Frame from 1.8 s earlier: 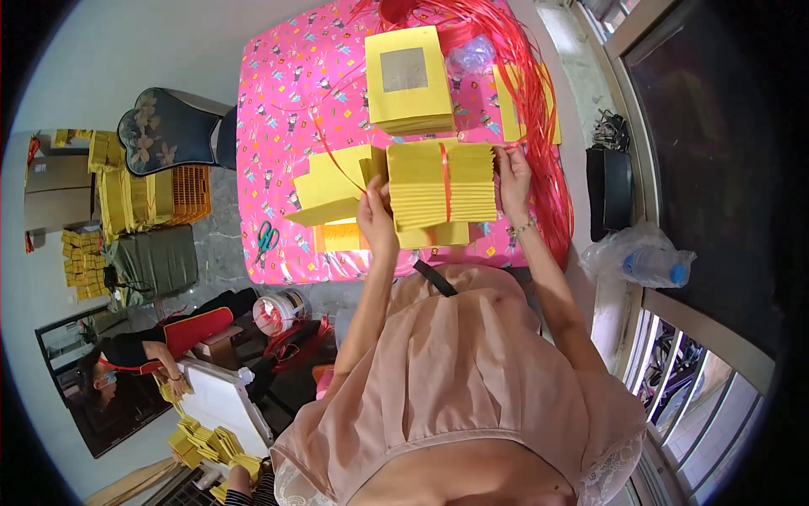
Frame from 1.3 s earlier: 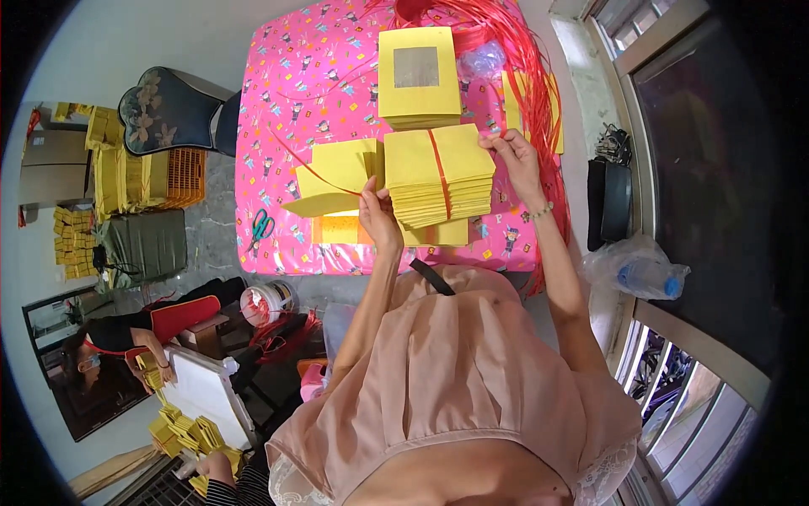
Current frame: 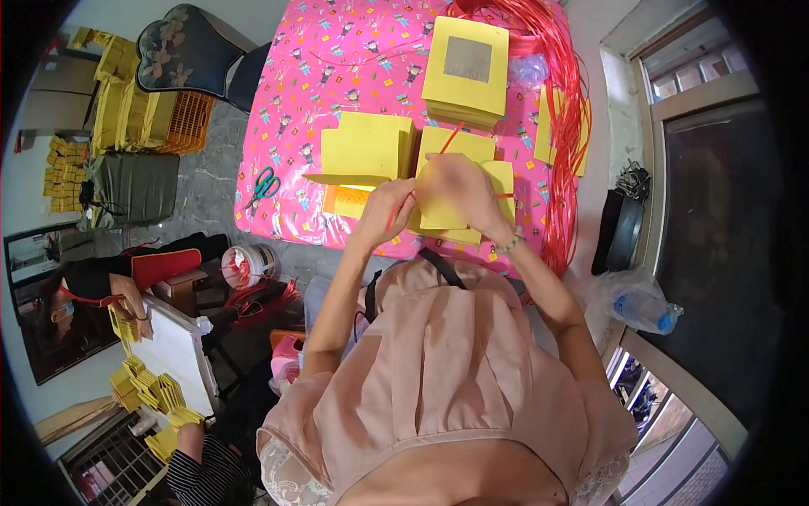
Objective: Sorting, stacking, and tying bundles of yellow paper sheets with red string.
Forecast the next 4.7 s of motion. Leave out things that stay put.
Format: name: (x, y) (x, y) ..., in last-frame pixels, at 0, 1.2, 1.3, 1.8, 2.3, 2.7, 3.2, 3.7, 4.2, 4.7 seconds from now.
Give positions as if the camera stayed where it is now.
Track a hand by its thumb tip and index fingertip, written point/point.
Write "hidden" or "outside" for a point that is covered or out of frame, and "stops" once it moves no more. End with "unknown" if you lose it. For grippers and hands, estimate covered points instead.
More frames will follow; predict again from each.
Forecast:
red tying string: (449, 142) (428, 185) (441, 185) (454, 191) (460, 193) (464, 192) (465, 192) (464, 187) (465, 188) (463, 194)
left hand: (418, 190)/(410, 194) (407, 189)/(407, 174) (399, 194)/(400, 181) (400, 198)/(409, 196) (425, 192)/(429, 181) (432, 180)/(442, 180) (443, 178)/(449, 172) (461, 189)/(458, 182) (454, 187)/(449, 186) (448, 196)/(454, 189)
right hand: (431, 182)/(430, 176) (442, 178)/(445, 177) (457, 177)/(463, 177) (476, 192)/(484, 193) (478, 195)/(486, 196) (480, 194)/(488, 194) (483, 195)/(490, 194) (474, 187)/(480, 184) (476, 190)/(482, 187) (461, 221)/(467, 218)

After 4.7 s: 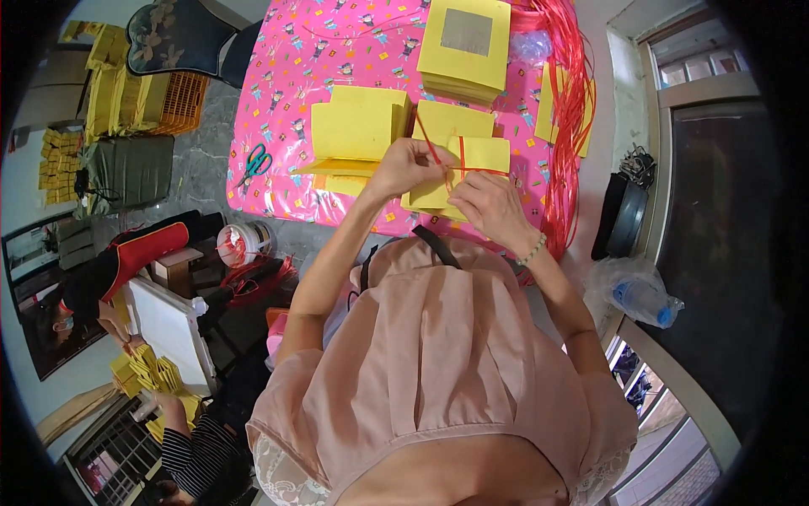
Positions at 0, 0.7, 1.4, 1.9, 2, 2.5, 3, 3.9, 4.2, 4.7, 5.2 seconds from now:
bundle of folded yellow paper: (460, 173) (460, 173) (460, 173) (460, 173) (460, 173) (459, 172) (462, 157) (455, 170) (455, 170) (464, 156) (454, 155)
red tying string: (459, 170) (456, 165) (450, 161) (450, 163) (450, 163) (462, 167) (470, 178) (456, 171) (455, 169) (467, 151) (458, 171)
left hand: (442, 171)/(449, 164) (439, 165)/(445, 155) (440, 164)/(442, 155) (432, 172)/(428, 166) (430, 173)/(427, 168) (431, 175)/(401, 145) (443, 195)/(405, 155) (432, 172)/(401, 151) (429, 169)/(401, 149) (408, 167)/(395, 138) (422, 190)/(399, 163)
right hand: (456, 198)/(463, 195) (459, 162)/(460, 155) (457, 159)/(460, 153) (469, 157)/(473, 154) (470, 157)/(473, 153) (508, 148)/(519, 135) (489, 180)/(510, 156) (492, 168)/(496, 153) (492, 165)/(496, 148) (508, 159)/(517, 143) (492, 188)/(505, 167)

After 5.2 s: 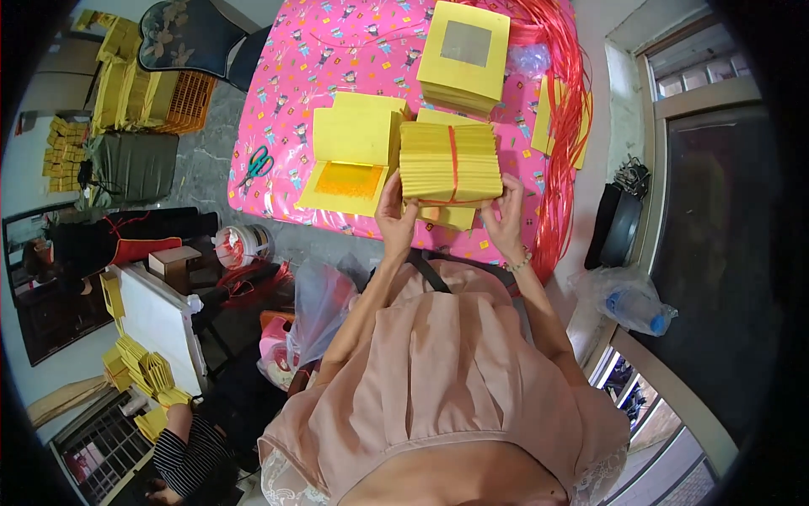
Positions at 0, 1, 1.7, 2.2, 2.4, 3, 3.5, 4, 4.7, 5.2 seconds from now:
bundle of folded yellow paper: (450, 163) (448, 166) (448, 167) (431, 140) (340, 113) (253, 123) (256, 70) (257, 59) stops
red tying string: (454, 180) (455, 174) (450, 172) (425, 154) (305, 132) (219, 122) (233, 62) (240, 53) stops
folded yellow paper packet with gold foil: (349, 159) (349, 159) (349, 159) (349, 159) (349, 159) (349, 159) (349, 159) (349, 159) (354, 164) (361, 140)
left hand: (418, 197)/(397, 170) (420, 175)/(399, 159) (425, 176)/(393, 158) (425, 193)/(378, 129) (345, 162)/(311, 125) (247, 145)/(261, 138) (250, 82)/(256, 93) (248, 78)/(261, 80) (323, 199)/(313, 165) (330, 166)/(316, 138)
right hand: (487, 197)/(500, 177) (479, 168)/(483, 157) (482, 191)/(496, 165) (475, 177)/(488, 157) (399, 127)/(416, 95) (317, 109)/(315, 92) (433, 171)/(428, 159) (417, 186)/(414, 178) (401, 209)/(383, 181) (392, 163)/(406, 169)

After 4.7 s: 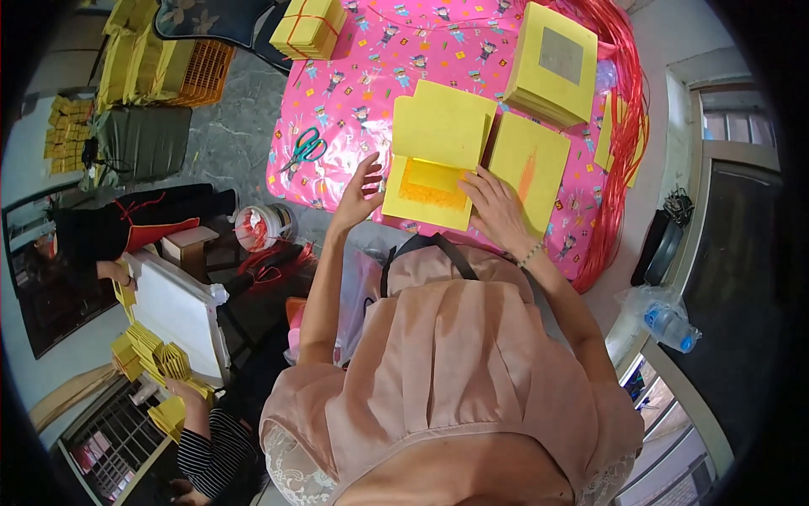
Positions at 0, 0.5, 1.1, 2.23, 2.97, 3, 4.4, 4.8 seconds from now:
folded yellow paper packet with gold foil: (435, 162) (442, 138) (441, 132) (441, 136) (365, 159) (366, 160) (360, 147) (360, 147)
left hand: (389, 193)/(377, 154) (402, 159)/(384, 126) (405, 140)/(396, 127) (425, 135)/(415, 113) (361, 148)/(373, 138) (365, 148)/(378, 139) (428, 209)/(389, 159) (421, 201)/(387, 154)
right hand: (477, 212)/(464, 183) (474, 165)/(485, 172) (460, 166)/(479, 160) (465, 146)/(470, 130) (463, 206)/(463, 191) (462, 207)/(462, 191) (455, 227)/(472, 192) (465, 219)/(477, 185)

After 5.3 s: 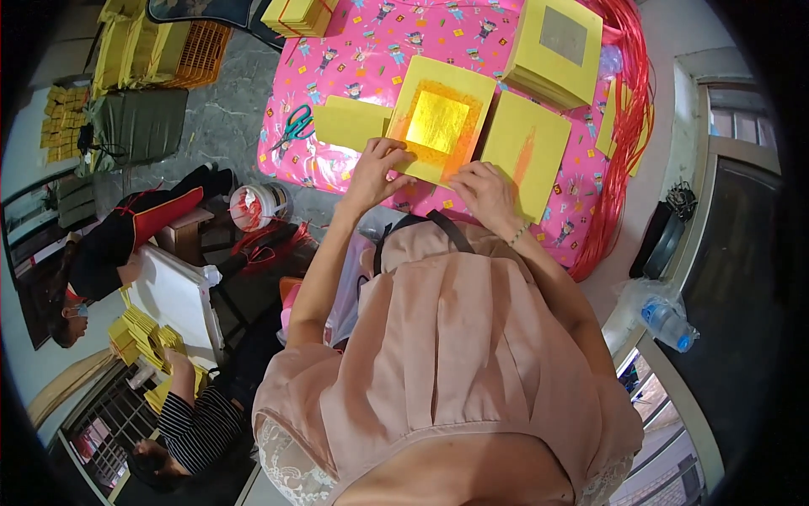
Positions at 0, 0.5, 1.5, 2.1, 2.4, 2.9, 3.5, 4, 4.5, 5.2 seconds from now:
folded yellow paper packet with gold foil: (439, 123) (439, 123) (439, 123) (439, 121) (443, 111) (449, 91) stops
left hand: (412, 181)/(411, 157) (410, 171)/(411, 162) (410, 170)/(409, 161) (409, 167)/(410, 154) (413, 152)/(411, 128) (453, 135)/(453, 95) stops
right hand: (455, 186)/(457, 181) (457, 175)/(460, 177) (455, 177)/(460, 178) (454, 177)/(462, 170) (462, 158)/(469, 147) (485, 92)/(492, 87) (448, 78)/(453, 64) (447, 80)/(451, 64) (460, 135)/(458, 112) (451, 164)/(452, 119)

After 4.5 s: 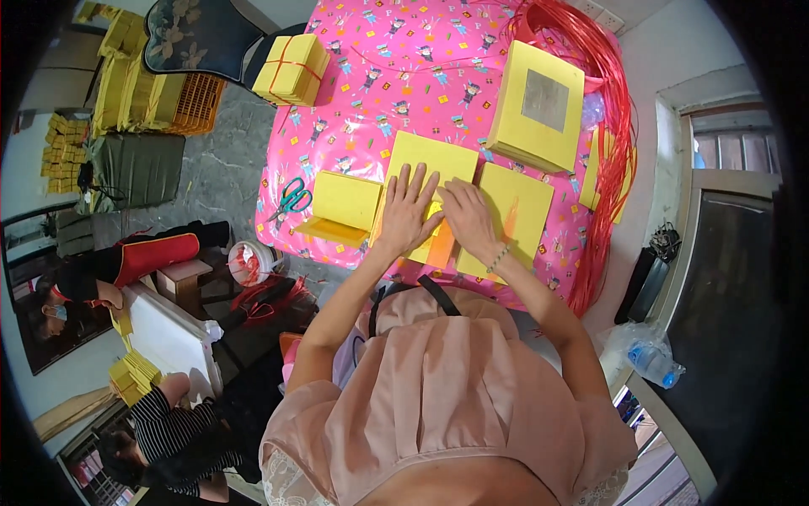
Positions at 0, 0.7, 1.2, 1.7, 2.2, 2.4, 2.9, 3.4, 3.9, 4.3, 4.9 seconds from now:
folded yellow paper packet with gold foil: (341, 210) (341, 210) (341, 210) (341, 210) (341, 210) (341, 210) (341, 210) (325, 213) (323, 227) stops
folded yellow paper packet with gold foil: (434, 164) (433, 164) (435, 167) (432, 164) (428, 166) (423, 177) (421, 176) (407, 173) (345, 186) (353, 193) (353, 196)
right hand: (446, 209)/(443, 187) (438, 237)/(438, 193) unknown

